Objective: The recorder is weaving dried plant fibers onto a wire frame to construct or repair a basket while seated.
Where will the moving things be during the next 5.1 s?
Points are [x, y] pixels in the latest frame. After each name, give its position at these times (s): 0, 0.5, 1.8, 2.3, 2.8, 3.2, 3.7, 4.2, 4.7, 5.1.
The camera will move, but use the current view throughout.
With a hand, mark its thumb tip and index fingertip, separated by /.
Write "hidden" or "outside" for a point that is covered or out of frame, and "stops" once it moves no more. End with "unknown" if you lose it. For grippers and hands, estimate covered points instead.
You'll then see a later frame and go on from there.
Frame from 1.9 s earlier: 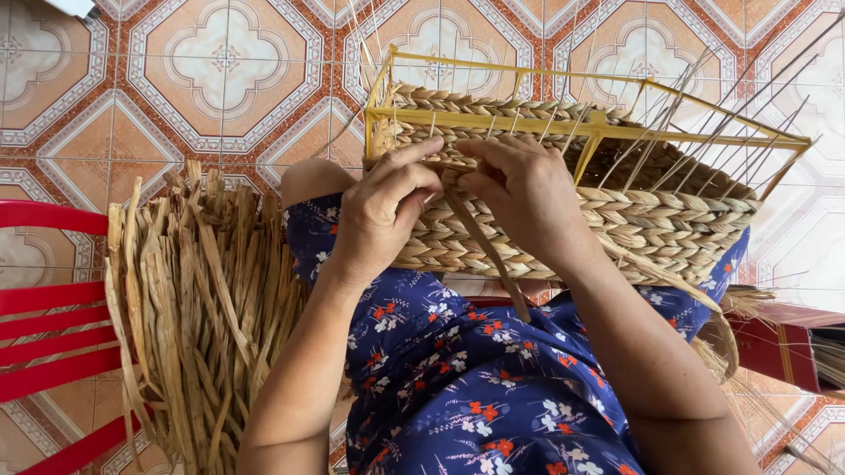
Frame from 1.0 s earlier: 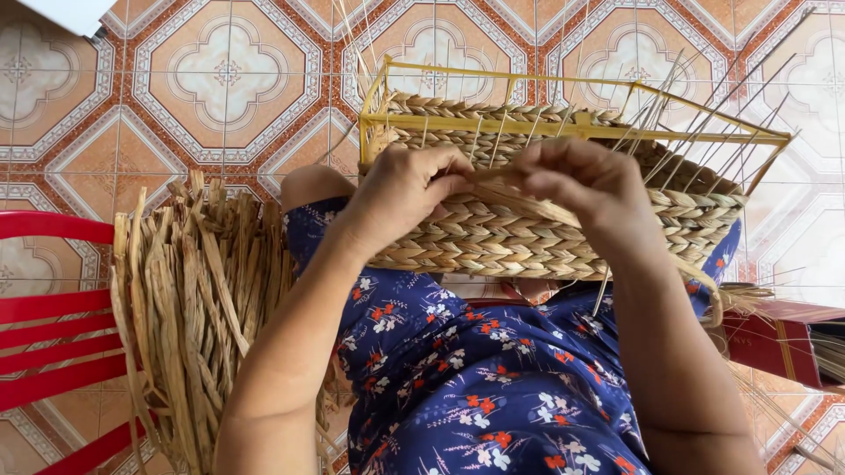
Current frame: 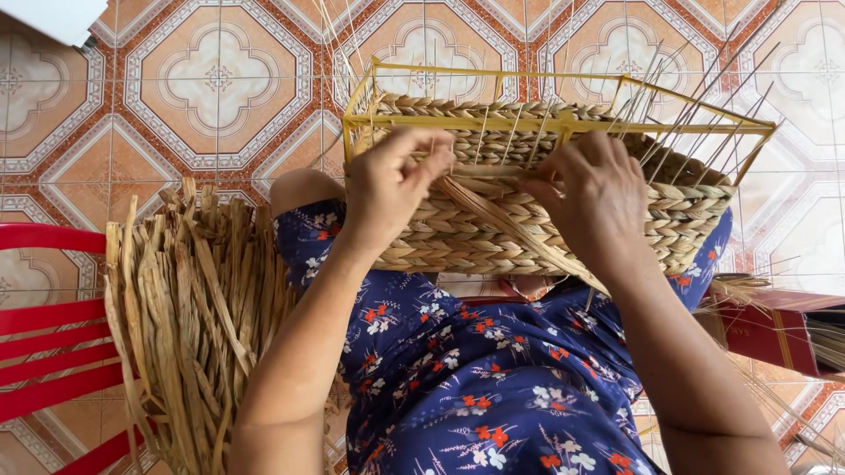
long dried fiber strand: hidden hidden hidden hidden hidden hidden hidden [211, 277] [217, 314] [243, 243]
fiber strand with frayed end: [574, 267] [628, 238] [633, 229] [623, 225] [636, 264] [612, 285] [626, 282] [617, 278] [618, 278] [623, 285]
short dried fiber strand: [502, 173] [490, 186] [477, 239] [477, 228] [516, 166] [523, 178] [530, 188] [519, 186] stops
left hand: [448, 152]/[446, 143] [467, 192]/[477, 178] [478, 177]/[484, 180] [450, 167]/[458, 158] [488, 178]/[485, 176] [499, 173]/[499, 173] [347, 179]/[346, 155] [245, 313]/[231, 314] [218, 308]/[211, 310] [238, 253]/[240, 240]
right hand: [521, 195]/[549, 188] [490, 203]/[500, 188] [501, 200]/[518, 156] [507, 234]/[479, 221] [522, 180]/[522, 139] [527, 185]/[545, 161] [539, 188]/[559, 188] [538, 189]/[559, 189] [542, 188]/[558, 189] [549, 193]/[558, 173]

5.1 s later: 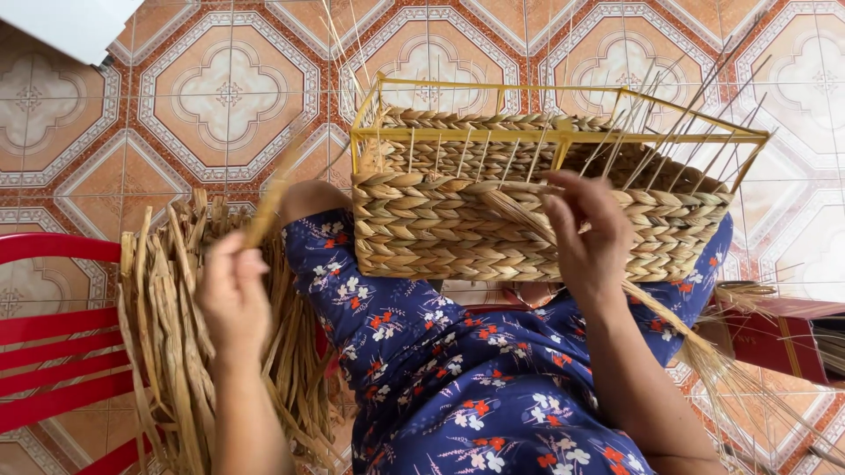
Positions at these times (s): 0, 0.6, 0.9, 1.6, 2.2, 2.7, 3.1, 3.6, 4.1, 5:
woven basket with yellow wire frame: [547, 181] [547, 182] [541, 179] [541, 172] [541, 177] [543, 178] [541, 181] [537, 179] [545, 175] [532, 192]
long dried fiber strand: [251, 244] hidden hidden [678, 215] [667, 220] [673, 246] [612, 271] [577, 303] [655, 267] [753, 90]
fiber strand with frayed end: [626, 285] [619, 274] [614, 268] [618, 272] [632, 289] [661, 130] [674, 82] [636, 208] [673, 224] [662, 275]
left hand: [246, 253]/[248, 240] [455, 228]/[457, 214] [497, 187]/[494, 168] [483, 202]/[479, 197] [494, 169]/[483, 160] [513, 185]/[503, 179] [503, 174]/[504, 165] [524, 182]/[532, 179] [534, 184]/[533, 160] [531, 216]/[525, 209]

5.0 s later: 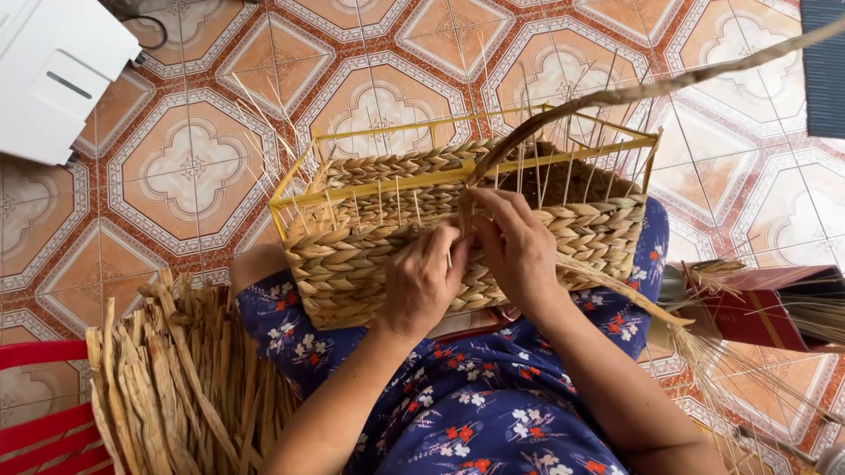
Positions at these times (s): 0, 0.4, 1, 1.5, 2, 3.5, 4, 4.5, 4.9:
woven basket with yellow wire frame: [462, 218] [467, 214] [469, 207] [466, 211] [465, 204] [448, 229] [451, 218] stops
long dried fiber strand: [627, 94] [632, 165] [442, 319] [342, 282] [399, 276] [580, 261] [580, 149] [629, 139] [586, 213]
fiber strand with frayed end: [594, 274] [595, 291] [532, 258] [523, 265] [529, 270] [536, 293] [580, 271] [549, 286] [561, 301]
left hand: [467, 239]/[458, 235] [468, 219]/[458, 200] [450, 201]/[454, 198] [411, 184]/[418, 170] [425, 173]/[435, 162] [446, 237]/[478, 219] [482, 209]/[474, 212] [471, 214]/[468, 212] [478, 210]/[488, 205]
right hand: [475, 219]/[473, 195] [497, 207]/[494, 190] [514, 175]/[511, 175] [522, 197]/[517, 204] [552, 193]/[548, 200] [541, 302]/[545, 289] [522, 229]/[520, 217] [496, 232]/[492, 222] [551, 226]/[561, 201]

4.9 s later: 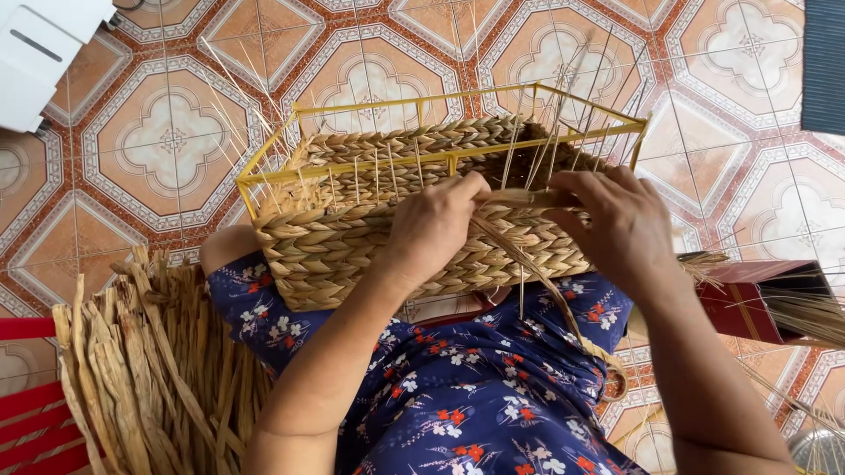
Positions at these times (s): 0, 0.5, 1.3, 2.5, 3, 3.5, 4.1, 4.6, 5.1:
long dried fiber strand: [581, 201] [604, 218] [672, 213] [571, 234] [599, 257] [674, 137] [681, 165] [592, 206] [601, 204]
fiber strand with frayed end: [552, 290] [543, 281] [552, 246] [573, 206] [586, 226] [601, 248] [579, 281] stops
left hand: [471, 195]/[481, 191] [471, 181]/[474, 186] [480, 196]/[481, 184] [491, 207]/[492, 170] [503, 193]/[512, 197] [499, 196]/[496, 195] [515, 193]/[515, 195] [535, 201]/[544, 201] [522, 199]/[525, 172]
right hand: [544, 214]/[555, 188] [524, 258]/[532, 235] [551, 171]/[550, 176] [559, 253]/[565, 235] [524, 210]/[528, 213] [571, 211]/[564, 196] [588, 202]/[568, 203] [580, 211]/[591, 203] [547, 266]/[556, 249]

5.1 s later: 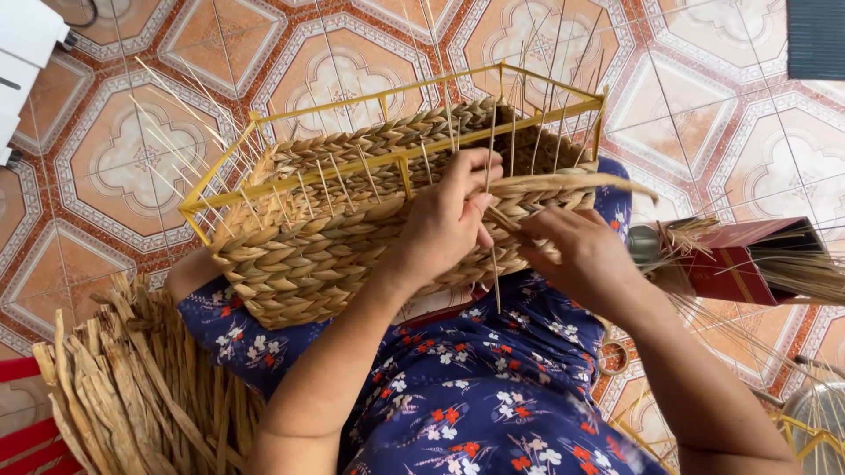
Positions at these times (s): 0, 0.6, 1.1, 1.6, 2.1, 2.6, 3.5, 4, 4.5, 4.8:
long dried fiber strand: [568, 181] [661, 140] [586, 192] [614, 174] [696, 162] [673, 142] [591, 173] [604, 182] [690, 124] [644, 129]
fiber strand with frayed end: [554, 264] [618, 208] [590, 253] [592, 234] [601, 198] [598, 214] [594, 241] [629, 213] [672, 229] [608, 229]
left hand: [488, 185]/[488, 157] [488, 180]/[491, 179] [510, 175]/[518, 172] [490, 174]/[480, 168] [529, 181]/[519, 177] [507, 185]/[514, 171] [527, 170]/[532, 165] [553, 201]/[551, 171] [528, 164]/[526, 157] [540, 160]/[536, 164]
right hand: [524, 249]/[531, 231] [519, 164]/[518, 143] [552, 198]/[563, 170] [573, 194]/[595, 172] [576, 170]/[580, 160] [540, 165]/[545, 147] [600, 180]/[600, 175] [598, 198]/[599, 187] [564, 144]/[554, 147] [569, 168]/[565, 151]

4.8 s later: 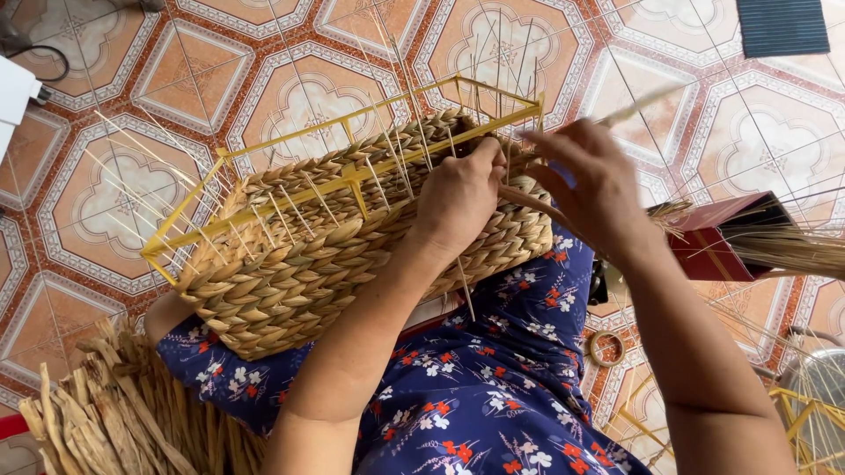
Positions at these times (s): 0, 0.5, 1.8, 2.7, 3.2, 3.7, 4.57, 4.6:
woven basket with yellow wire frame: [357, 218] [363, 214] [356, 215] [356, 220] [365, 217] [361, 216] [324, 254] [324, 254]
long dried fiber strand: [594, 125] [598, 156] [633, 141] [583, 157] [544, 59] [557, 118] [598, 139] [610, 141]
fiber strand with frayed end: [574, 224] [597, 236] [594, 203] hidden hidden [584, 159] [570, 163] [571, 164]
left hand: [502, 164]/[499, 169] [499, 169]/[498, 157] [511, 157]/[513, 150] [542, 183]/[535, 160] [534, 159]/[527, 153] [524, 204]/[556, 178] [421, 263]/[446, 230] [426, 261]/[452, 228]
right hand: [529, 170]/[523, 154] [560, 163]/[567, 153] [546, 162]/[554, 138] [579, 162]/[588, 156] [554, 140]/[547, 128] [577, 135]/[568, 116] [611, 143]/[628, 106] [616, 143]/[633, 109]

